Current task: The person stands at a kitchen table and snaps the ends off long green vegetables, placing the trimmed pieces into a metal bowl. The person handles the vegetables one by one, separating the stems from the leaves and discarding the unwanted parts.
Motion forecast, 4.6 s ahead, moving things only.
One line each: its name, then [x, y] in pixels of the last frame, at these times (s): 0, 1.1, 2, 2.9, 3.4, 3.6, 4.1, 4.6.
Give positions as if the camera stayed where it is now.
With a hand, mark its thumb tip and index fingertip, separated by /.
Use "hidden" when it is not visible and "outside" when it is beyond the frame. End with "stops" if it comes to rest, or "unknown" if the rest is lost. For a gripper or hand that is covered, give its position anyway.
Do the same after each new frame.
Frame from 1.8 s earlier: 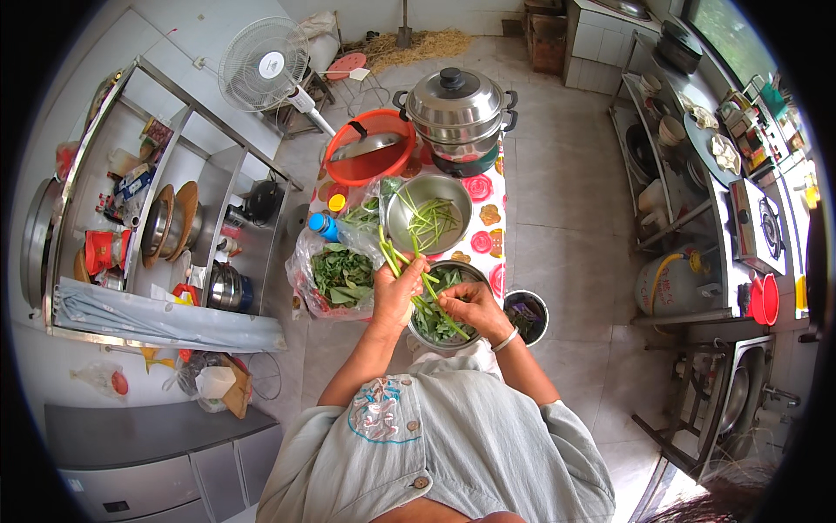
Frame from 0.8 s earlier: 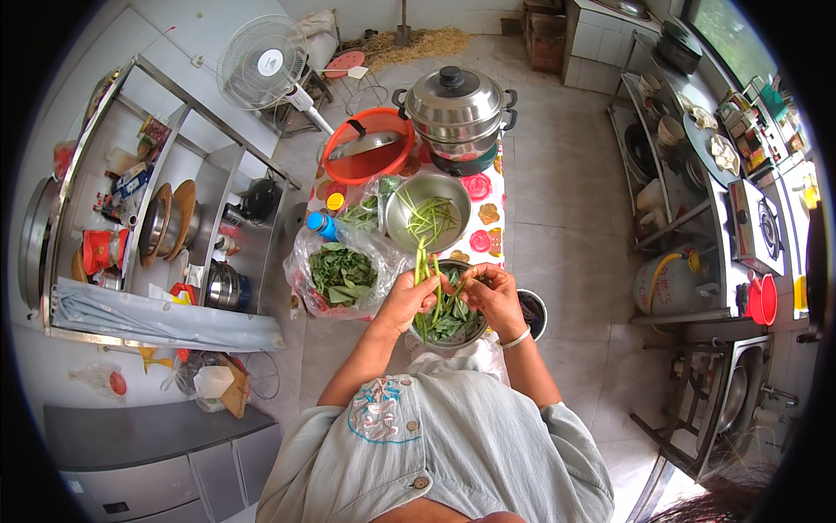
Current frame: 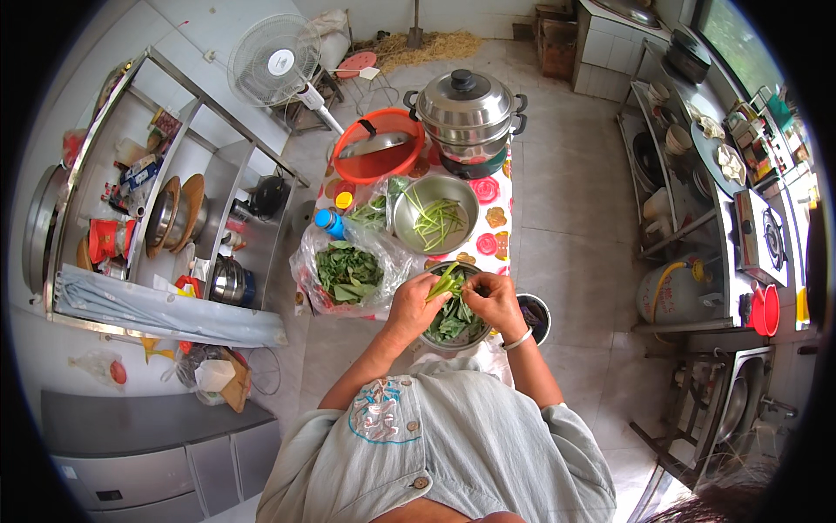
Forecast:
bunch of long green vegetable stems: [441, 284] [433, 277] [437, 287] [392, 274] [405, 275] [411, 275] [410, 276] [420, 277]
left hand: [447, 294]/[444, 286] [444, 282]/[449, 282] [451, 304]/[450, 299] [408, 270]/[406, 262] [424, 274]/[421, 269] [430, 275]/[426, 271] [423, 269]/[420, 268] [431, 273]/[434, 271]
right hand: [466, 288]/[467, 295] [481, 279]/[475, 272] [462, 295]/[460, 305] [502, 289]/[502, 288] [456, 298]/[455, 295] [456, 301]/[457, 296] [447, 305]/[448, 301] [450, 306]/[448, 301]

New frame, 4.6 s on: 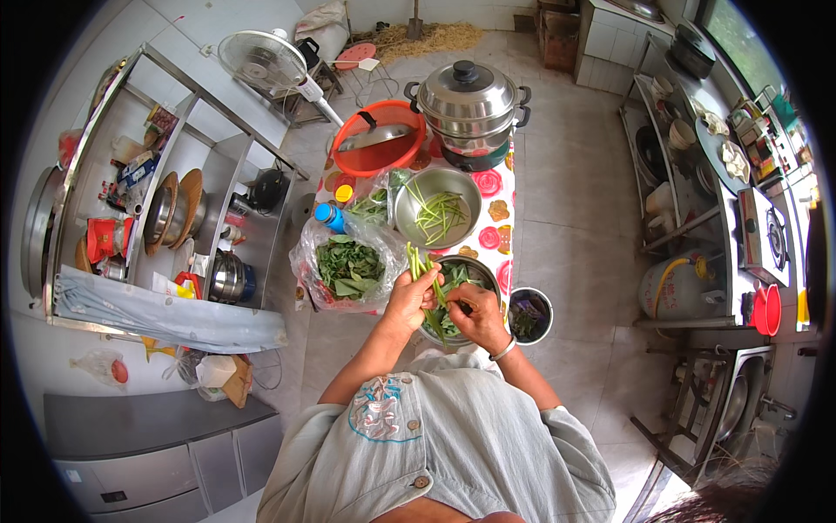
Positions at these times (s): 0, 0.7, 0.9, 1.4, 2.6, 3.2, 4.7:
bunch of long green vegetable stems: [423, 275] [440, 285] [436, 288] [426, 283] [418, 268] [428, 268] [457, 289]
left hand: [434, 270]/[437, 268] [451, 296]/[458, 292] [448, 296]/[459, 286] [436, 285]/[444, 278] [420, 248]/[439, 260] [429, 242]/[450, 252] [472, 300]/[469, 297]
right hand: [454, 305]/[452, 299] [474, 283]/[472, 284] [486, 272]/[485, 276] [557, 265]/[555, 269] [538, 318]/[535, 315] [534, 327]/[539, 322] [488, 293]/[484, 298]

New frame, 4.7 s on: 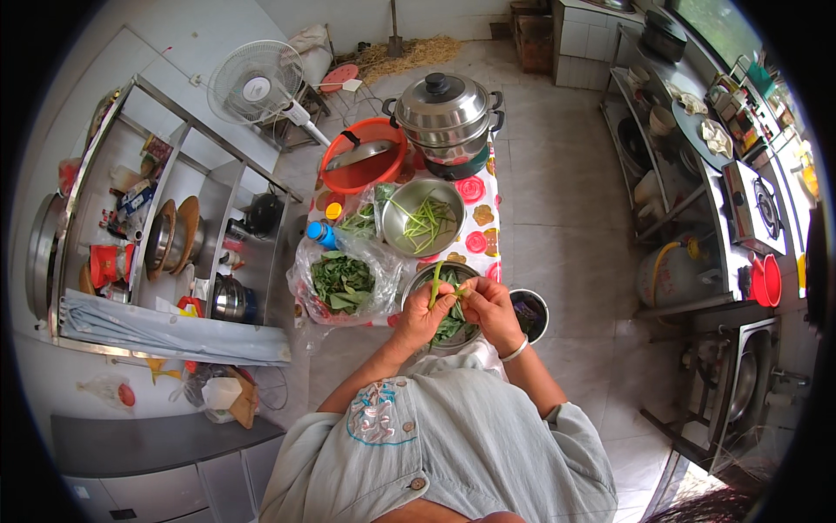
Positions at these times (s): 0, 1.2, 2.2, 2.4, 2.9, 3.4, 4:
bunch of long green vegetable stems: [436, 288] [405, 259] [441, 290] [444, 293] [437, 289] [418, 272] [380, 272]
left hand: [452, 297]/[449, 295] [420, 261]/[427, 267] [457, 294]/[453, 299] [455, 296]/[449, 294] [446, 288]/[444, 286] [432, 273]/[435, 273] [384, 257]/[388, 259]
right hand: [466, 288]/[463, 294] [529, 272]/[530, 261] [468, 291]/[466, 295] [465, 290]/[463, 294] [456, 288]/[456, 290] [463, 285]/[462, 289] [536, 285]/[534, 285]

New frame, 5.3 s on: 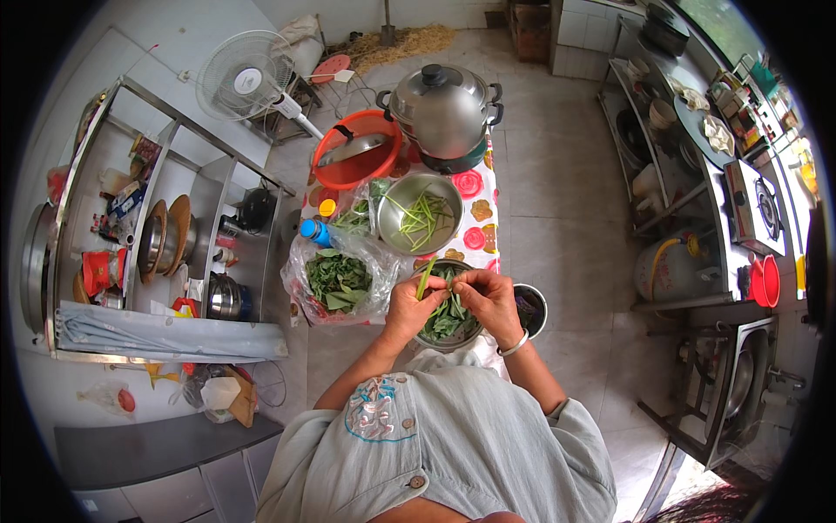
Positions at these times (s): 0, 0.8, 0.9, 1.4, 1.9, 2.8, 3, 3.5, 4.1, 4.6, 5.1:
bunch of long green vegetable stems: [426, 280] [425, 291] [424, 290] [367, 277] [370, 248] [484, 311] [489, 309] [465, 320] [439, 343] [450, 309] [462, 295]
left hand: [446, 292]/[444, 286] [446, 299]/[444, 291] [446, 297]/[444, 291] [377, 267]/[380, 266] [367, 227]/[357, 220] [486, 322]/[486, 337] [492, 311]/[493, 317] [478, 322]/[472, 317] [451, 350]/[447, 343] [461, 309]/[466, 311] [450, 270]/[457, 280]
right hand: [458, 283]/[457, 283] [455, 289]/[458, 295] [454, 290]/[457, 296] [531, 289]/[532, 295] [528, 310]/[527, 315] [504, 298]/[498, 301] [518, 298]/[512, 300] [501, 316]/[495, 318] [469, 345]/[461, 347] [487, 317]/[484, 321] [548, 300]/[544, 303]

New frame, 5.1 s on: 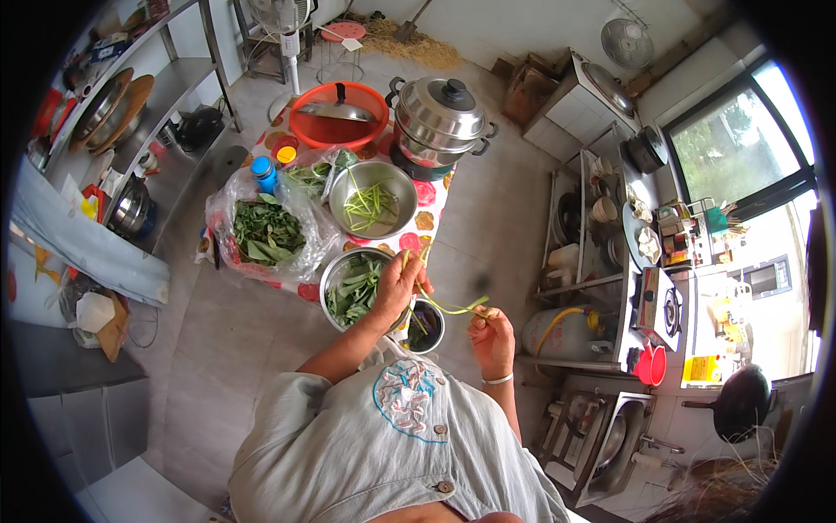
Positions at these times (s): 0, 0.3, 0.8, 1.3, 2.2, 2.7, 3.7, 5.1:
bunch of long green vegetable stems: [418, 285] [393, 273] [361, 270] [385, 274] [447, 308] [451, 310] [454, 312] [394, 243]
left hand: [418, 259]/[419, 270] [386, 239]/[390, 248] [348, 231]/[352, 233] [398, 259]/[393, 255] [458, 317]/[455, 309] [459, 322]/[459, 315] [463, 317]/[463, 313] [390, 231]/[397, 236]
right hand: [491, 314]/[489, 315] [538, 337]/[535, 330] [581, 347]/[586, 346] [550, 317]/[548, 313] [479, 321]/[479, 325] [474, 320]/[474, 321] [471, 318]/[470, 322] [475, 335]/[477, 337]

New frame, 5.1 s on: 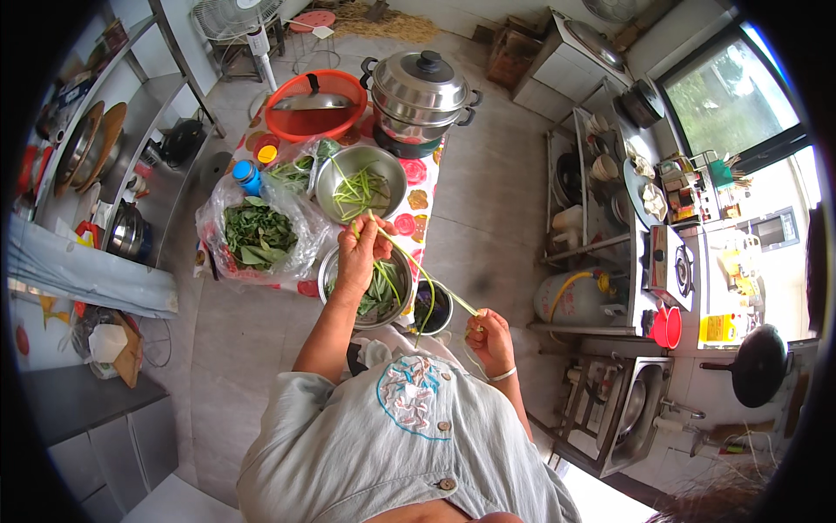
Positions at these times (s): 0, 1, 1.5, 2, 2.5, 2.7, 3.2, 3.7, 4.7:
bunch of long green vegetable stems: [379, 233] [290, 226] [293, 215] [335, 224] [457, 274] [471, 303] [468, 311] [462, 306] [455, 293]
left hand: [373, 220]/[381, 225] [261, 222]/[268, 219] [267, 215]/[273, 213] [333, 206]/[333, 204] [456, 277]/[461, 280] [468, 305]/[469, 303] [464, 310]/[467, 303] [462, 310]/[462, 304] [449, 293]/[452, 286]
right hand: [478, 316]/[480, 319] [511, 334]/[512, 336] [521, 357]/[521, 358] [504, 337]/[502, 342] [496, 302]/[497, 301] [491, 301]/[487, 299] [482, 316]/[483, 317] [473, 310]/[474, 311] [470, 296]/[467, 295]

